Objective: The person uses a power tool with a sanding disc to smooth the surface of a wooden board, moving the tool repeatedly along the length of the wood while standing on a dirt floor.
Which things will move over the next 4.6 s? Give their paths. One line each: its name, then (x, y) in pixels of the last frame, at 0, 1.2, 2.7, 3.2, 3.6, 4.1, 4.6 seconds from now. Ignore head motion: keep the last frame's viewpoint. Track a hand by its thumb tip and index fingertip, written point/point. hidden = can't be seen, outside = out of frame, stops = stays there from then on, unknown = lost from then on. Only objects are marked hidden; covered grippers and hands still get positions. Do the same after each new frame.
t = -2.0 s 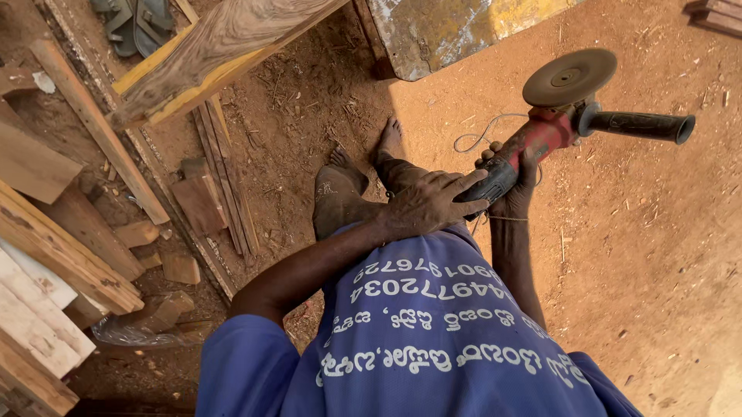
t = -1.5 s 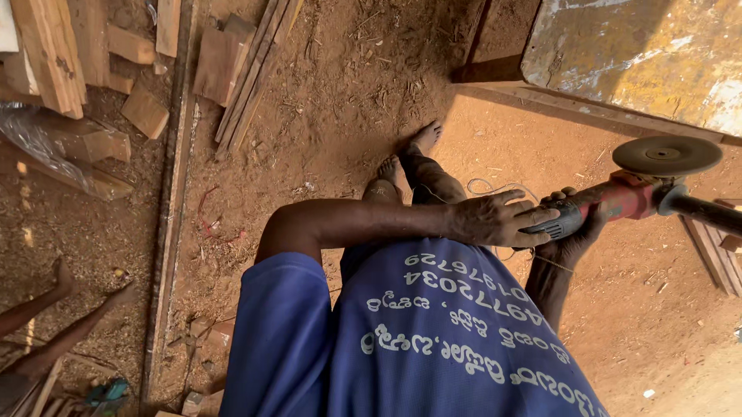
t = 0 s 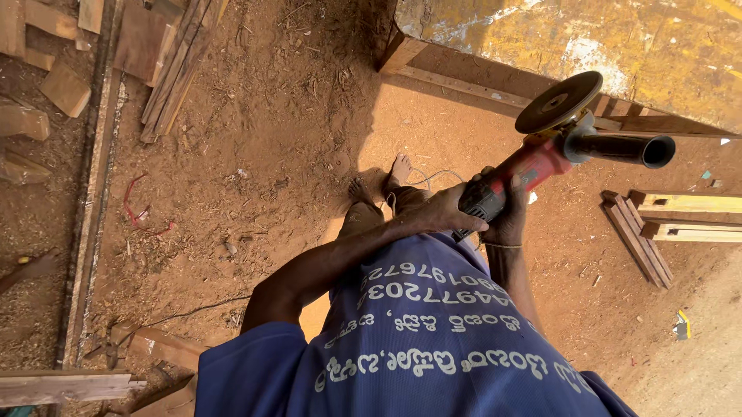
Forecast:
large red angle grinder with yellow sanding disc: (539, 163) (562, 168) (600, 260) (632, 337) (648, 340) (638, 338) (638, 331)
left hand: (481, 229)/(481, 196) (489, 250)/(504, 218) (495, 251)/(510, 223) (533, 252)/(537, 232) (587, 269)/(585, 256) (664, 343)/(653, 309) outside
right hand: (515, 179)/(496, 170) (559, 200)/(520, 191) (587, 264)/(582, 240) (624, 336)/(614, 308) (641, 341)/(629, 315) (633, 338)/(618, 316) (631, 330)/(617, 310)

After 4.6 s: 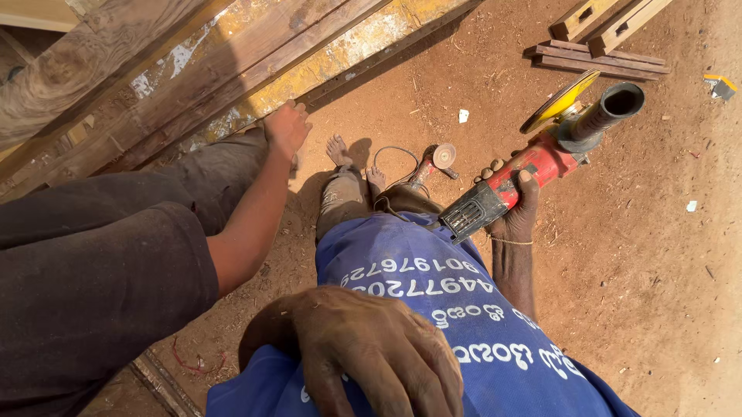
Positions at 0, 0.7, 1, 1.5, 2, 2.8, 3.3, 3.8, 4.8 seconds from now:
large red angle grinder with yellow sanding disc: (540, 162) (465, 82) (448, 55) (441, 33) (395, 45) (293, 113) (320, 97) (342, 76) (297, 110)
left hand: outside (406, 181)/(405, 162) (425, 182)/(425, 171) (436, 168)/(437, 138) (424, 118)/(413, 106) (348, 150)/(362, 141) (358, 157)/(360, 152) (387, 135)/(392, 130) (356, 157)/(348, 152)
right hand: (523, 173)/(514, 156) (451, 105)/(440, 96) (438, 81)/(425, 74) (411, 68)/(406, 59) (376, 71)/(382, 58) (285, 139)/(289, 112) (301, 122)/(311, 109) (326, 103)/(332, 84) (295, 133)/(294, 99)

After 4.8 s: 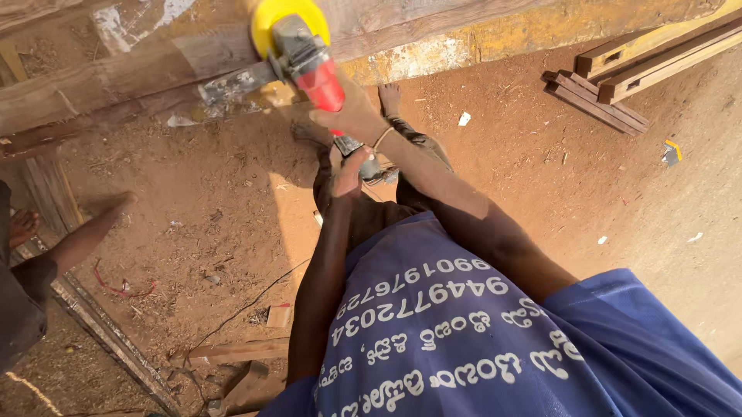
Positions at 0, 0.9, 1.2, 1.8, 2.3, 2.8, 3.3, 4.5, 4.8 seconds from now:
large red angle grinder with yellow sanding disc: (321, 83) (205, 108) (207, 116) (398, 33) (97, 128) (440, 20) (336, 26) (147, 91) (32, 158)
left hand: (363, 154)/(356, 143) (263, 167)/(255, 149) (275, 164)/(269, 150) (402, 116)/(399, 99) (177, 166)/(174, 153) (427, 104)/(422, 89) (353, 113)/(348, 92) (206, 158)/(206, 141) (121, 189)/(120, 178)
right hand: (316, 116)/(325, 72) (201, 140)/(207, 113) (203, 149)/(200, 108) (370, 54)/(380, 49) (95, 156)/(96, 117) (408, 35)/(416, 33) (307, 51)/(314, 44) (127, 123)/(138, 102) (39, 189)/(35, 156)

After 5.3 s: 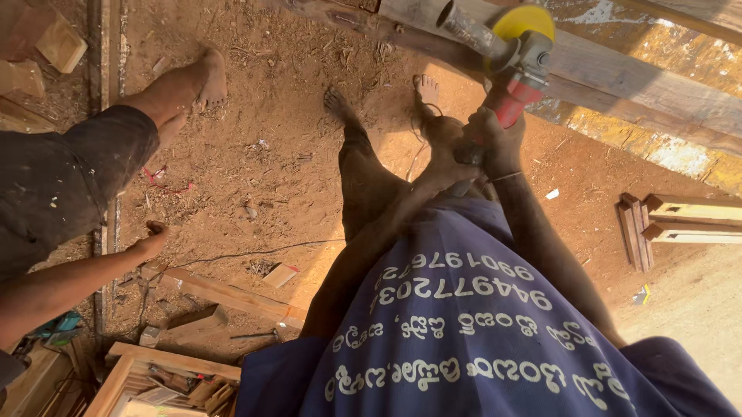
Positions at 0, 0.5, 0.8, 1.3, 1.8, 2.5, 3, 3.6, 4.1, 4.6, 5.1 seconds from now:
large red angle grinder with yellow sanding disc: (510, 101) outside (437, 44) outside (398, 28) outside outside outside outside (452, 43) (410, 23)
left hand: (483, 170)/(481, 138) (366, 76)/(363, 65) (428, 131)/(428, 111) (372, 84)/(369, 67) (394, 111)/(391, 84) (390, 86)/(389, 70) (361, 68)/(361, 53) (289, 47)/(290, 41) (346, 81)/(344, 64) (441, 126)/(439, 108) (426, 108)/(423, 97)
right hand: (480, 111)/(485, 106) (322, 11)/outside (405, 54)/(418, 43) (340, 9)/outside (359, 42)/(376, 26) (349, 11)/outside (310, 1)/outside outside (291, 15)/outside (424, 56)/(443, 42) (397, 43)/(426, 21)

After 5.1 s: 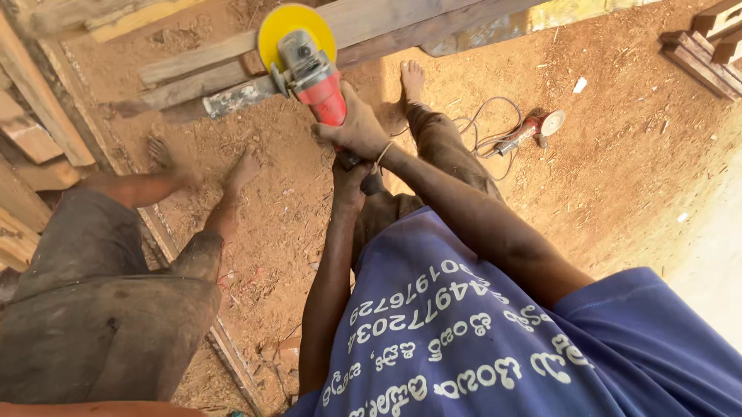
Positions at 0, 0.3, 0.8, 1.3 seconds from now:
large red angle grinder with yellow sanding disc: (323, 97) (470, 36) (486, 33) (236, 102)
left hand: (377, 158)/(371, 147) (474, 121)/(467, 109) (475, 119)/(465, 109) (313, 152)/(309, 142)
right hand: (319, 123)/(337, 87) (448, 58)/(458, 43) (461, 52)/(464, 54) (242, 137)/(251, 90)

